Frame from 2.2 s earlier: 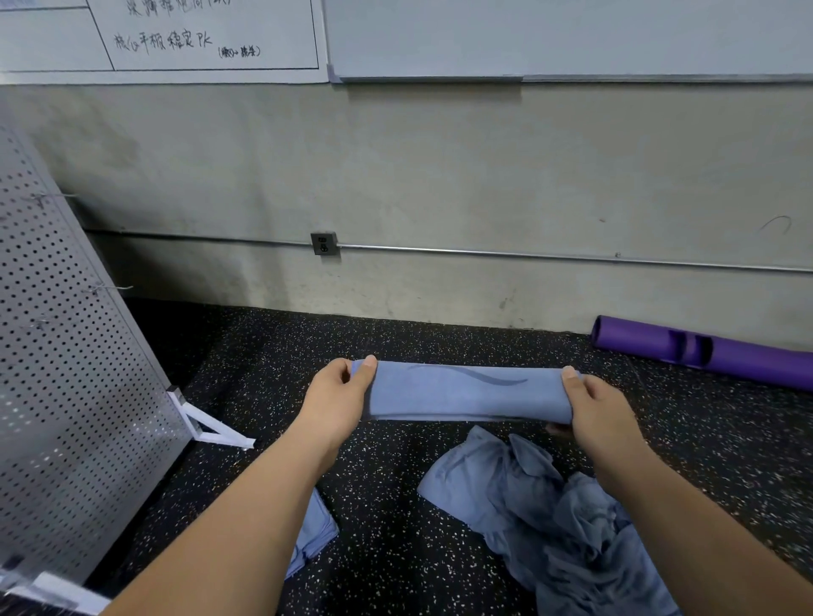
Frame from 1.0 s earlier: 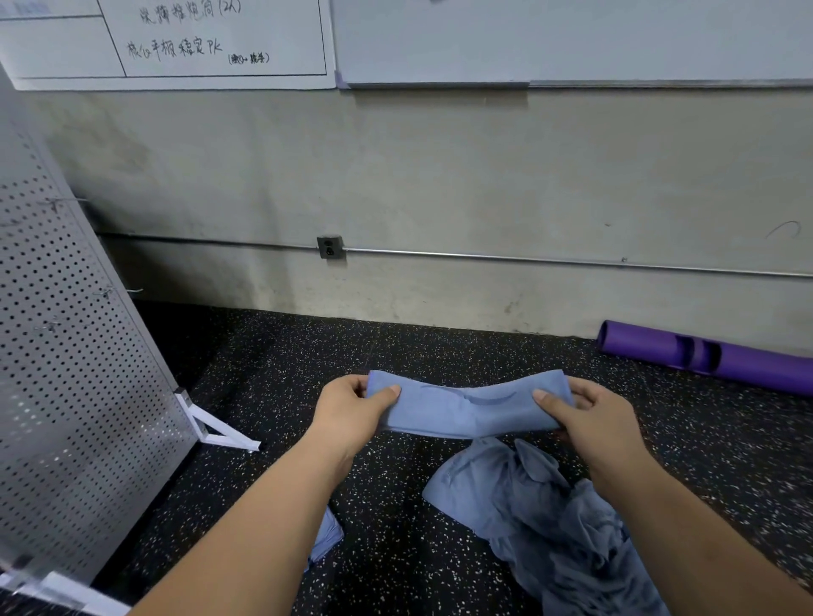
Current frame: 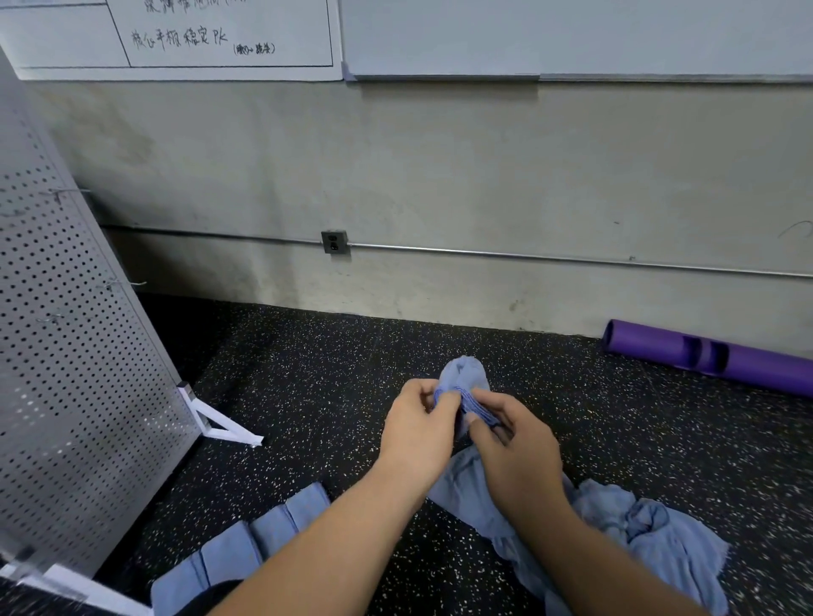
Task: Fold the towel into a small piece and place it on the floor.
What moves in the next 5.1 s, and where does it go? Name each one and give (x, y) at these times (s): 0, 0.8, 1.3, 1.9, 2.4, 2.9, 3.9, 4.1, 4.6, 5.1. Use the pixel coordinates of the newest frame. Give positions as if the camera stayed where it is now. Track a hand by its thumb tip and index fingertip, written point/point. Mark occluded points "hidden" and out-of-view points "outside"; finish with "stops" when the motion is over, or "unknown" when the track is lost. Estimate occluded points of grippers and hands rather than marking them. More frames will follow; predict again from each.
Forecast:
blue towel: (462, 387) (439, 429) (355, 472) (297, 513) (270, 524) (272, 525) (259, 534) stops
left hand: (455, 389)/(449, 385) (418, 394)/(409, 404) (334, 450)/(323, 474) (278, 489)/(274, 499) (262, 532)/(251, 503) (249, 553)/(229, 529) (269, 556)/(257, 527) (267, 558)/(256, 527) (320, 537)/(308, 500) (428, 553)/(418, 511)
right hand: (473, 421)/(471, 393) (469, 395)/(462, 401) (380, 448)/(379, 456) (300, 487)/(300, 474) (267, 533)/(258, 500) (285, 522)/(267, 499) (271, 548)/(266, 509) (278, 546)/(266, 511) (349, 530)/(346, 489) (472, 565)/(472, 519)

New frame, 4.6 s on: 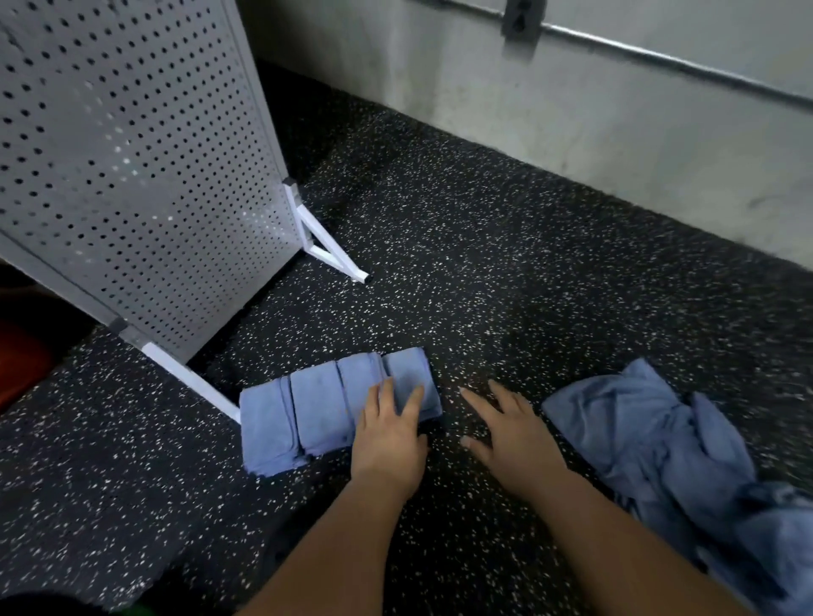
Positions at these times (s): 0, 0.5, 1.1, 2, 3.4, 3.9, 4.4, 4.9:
blue towel: (648, 438) (648, 438) (648, 438) (633, 481) (649, 546) (684, 445) (702, 465) (663, 464)
left hand: (424, 425)/(417, 378) (556, 500)/(552, 444) (554, 511)/(555, 461) (626, 514)/(624, 458) outside outside outside outside
right hand: (461, 433)/(466, 383) (608, 536)/(619, 480) (593, 519)/(607, 480) (719, 513)/(716, 480) outside outside outside outside

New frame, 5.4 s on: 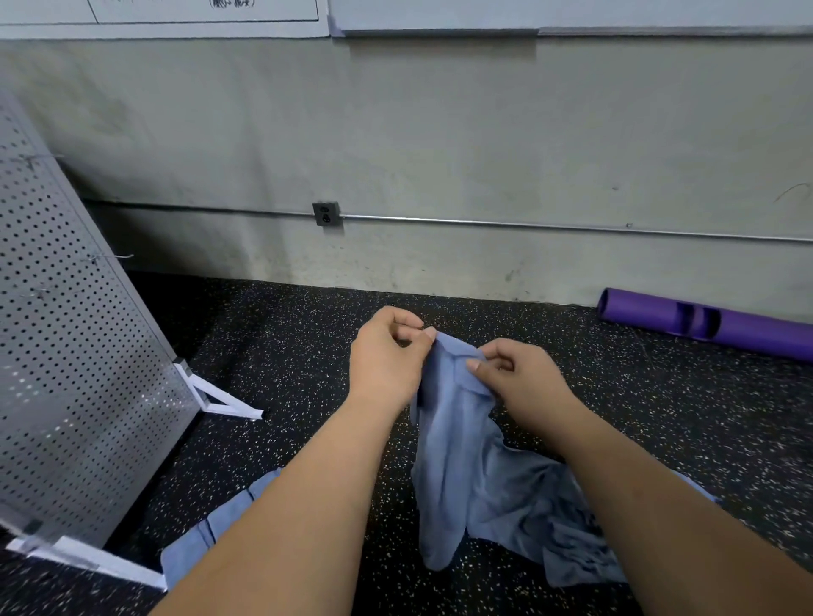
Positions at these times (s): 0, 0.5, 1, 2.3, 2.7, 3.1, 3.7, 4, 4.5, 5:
blue towel: (451, 438) (471, 447) (464, 440) (457, 410) (480, 449) (455, 436) (467, 413) (461, 455) (461, 416) (469, 450)
left hand: (432, 330)/(422, 326) (467, 364)/(467, 356) (458, 352)/(452, 341) (379, 321)/(380, 327) (462, 374)/(467, 348) (442, 355)/(444, 360) (444, 364)/(448, 338) (460, 374)/(457, 377) (410, 353)/(414, 361) (459, 378)/(459, 382)
right hand: (470, 363)/(473, 370) (478, 353)/(473, 358) (484, 348)/(477, 361) (524, 360)/(522, 366) (472, 371)/(467, 373) (485, 378)/(486, 380) (490, 366)/(488, 369) (472, 377)/(469, 376) (504, 371)/(506, 377) (471, 378)/(471, 379)

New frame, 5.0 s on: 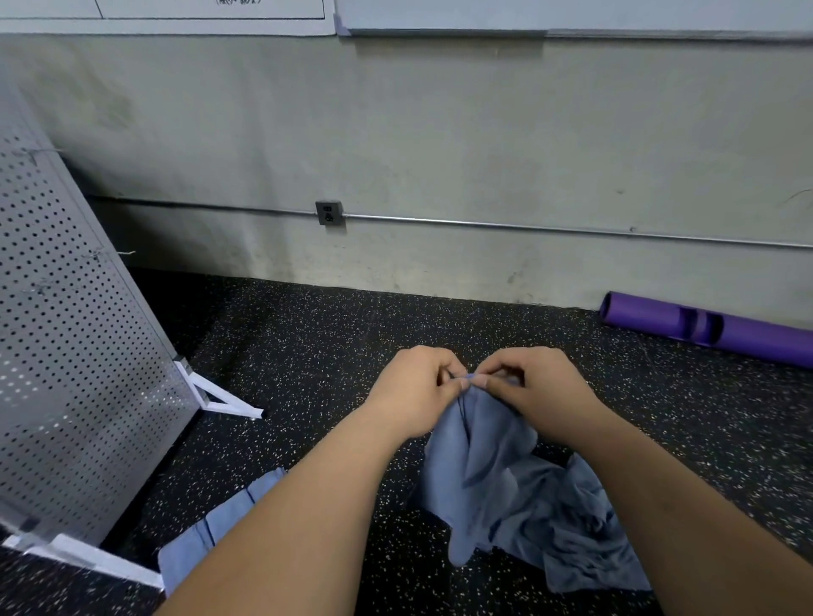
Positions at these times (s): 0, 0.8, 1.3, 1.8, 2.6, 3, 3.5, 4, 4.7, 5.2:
blue towel: (473, 455) (456, 410) (451, 442) (468, 439) (475, 437) (475, 442) (469, 437) (452, 409) (458, 396) (473, 422)
left hand: (464, 380)/(463, 385) (417, 359)/(423, 352) (445, 368)/(453, 350) (461, 369)/(463, 351) (473, 382)/(470, 365) (470, 375)/(471, 371) (465, 361)/(465, 360) (425, 332)/(428, 327) (356, 325)/(355, 324) (371, 346)/(370, 343)
right hand: (476, 381)/(475, 382) (520, 357)/(507, 357) (494, 386)/(482, 380) (479, 379)/(479, 375) (482, 376)/(492, 371) (484, 381)/(488, 378) (481, 389)/(481, 375) (515, 416)/(507, 423) (580, 359)/(580, 351) (599, 354)/(592, 345)

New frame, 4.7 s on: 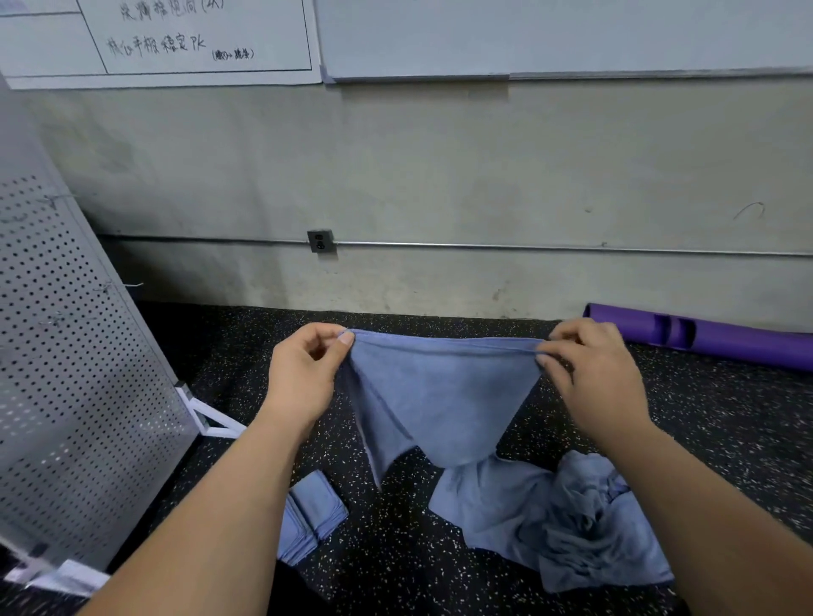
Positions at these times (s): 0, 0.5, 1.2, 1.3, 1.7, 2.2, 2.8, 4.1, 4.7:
blue towel: (442, 396) (456, 419) (465, 406) (466, 398) (461, 407) (460, 403) (458, 400) (465, 399) (466, 380)
left hand: (349, 337)/(348, 337) (363, 356)/(362, 353) (378, 350)/(375, 354) (375, 351)/(375, 353) (366, 351)/(371, 352) (366, 355)/(368, 354) (366, 351)/(369, 354) (359, 346)/(361, 351) (364, 326)/(367, 329)
right hand: (547, 359)/(546, 352) (563, 353)/(556, 346) (559, 346)/(562, 347) (564, 337)/(566, 341) (548, 367)/(558, 366) (555, 355)/(560, 355) (559, 347)/(559, 348) (551, 352)/(551, 356) (569, 326)/(558, 329)

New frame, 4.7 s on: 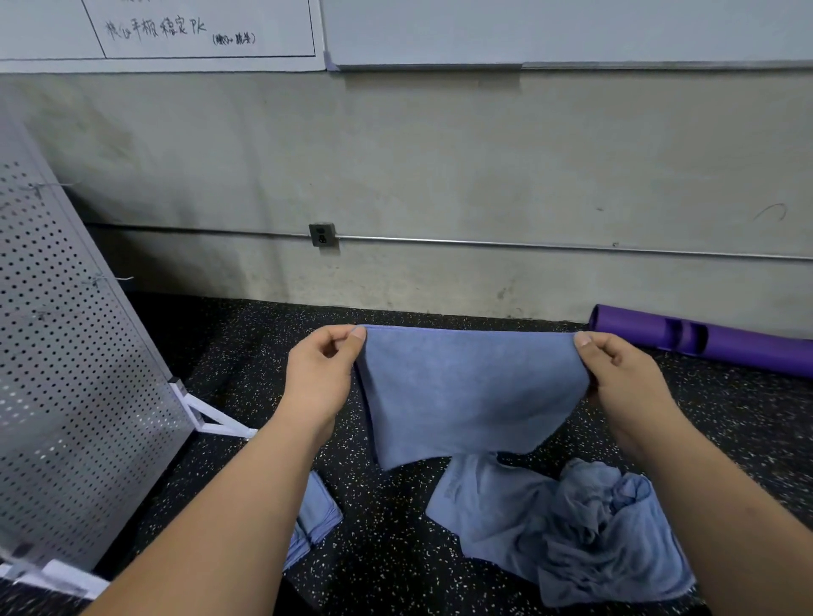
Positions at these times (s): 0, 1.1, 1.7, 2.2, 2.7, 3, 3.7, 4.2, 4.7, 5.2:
blue towel: (467, 391) (467, 428) (454, 436) (458, 432) (484, 416) (472, 431) (462, 431) (456, 421) (463, 436) (461, 427)
left hand: (359, 331)/(362, 333) (448, 371)/(449, 371) (452, 373)/(449, 371) (432, 388)/(462, 367) (437, 397)/(438, 379) (433, 372)/(431, 375) (419, 367)/(415, 369) (419, 371)/(414, 372) (417, 375)/(417, 377) (420, 380)/(414, 380)
right hand: (580, 336)/(567, 338) (485, 365)/(481, 361) (466, 374)/(461, 365) (473, 366)/(471, 358) (508, 353)/(504, 342) (521, 369)/(517, 368) (506, 374)/(502, 373) (507, 372)/(506, 367) (510, 373)/(512, 371) (508, 383)/(511, 378)

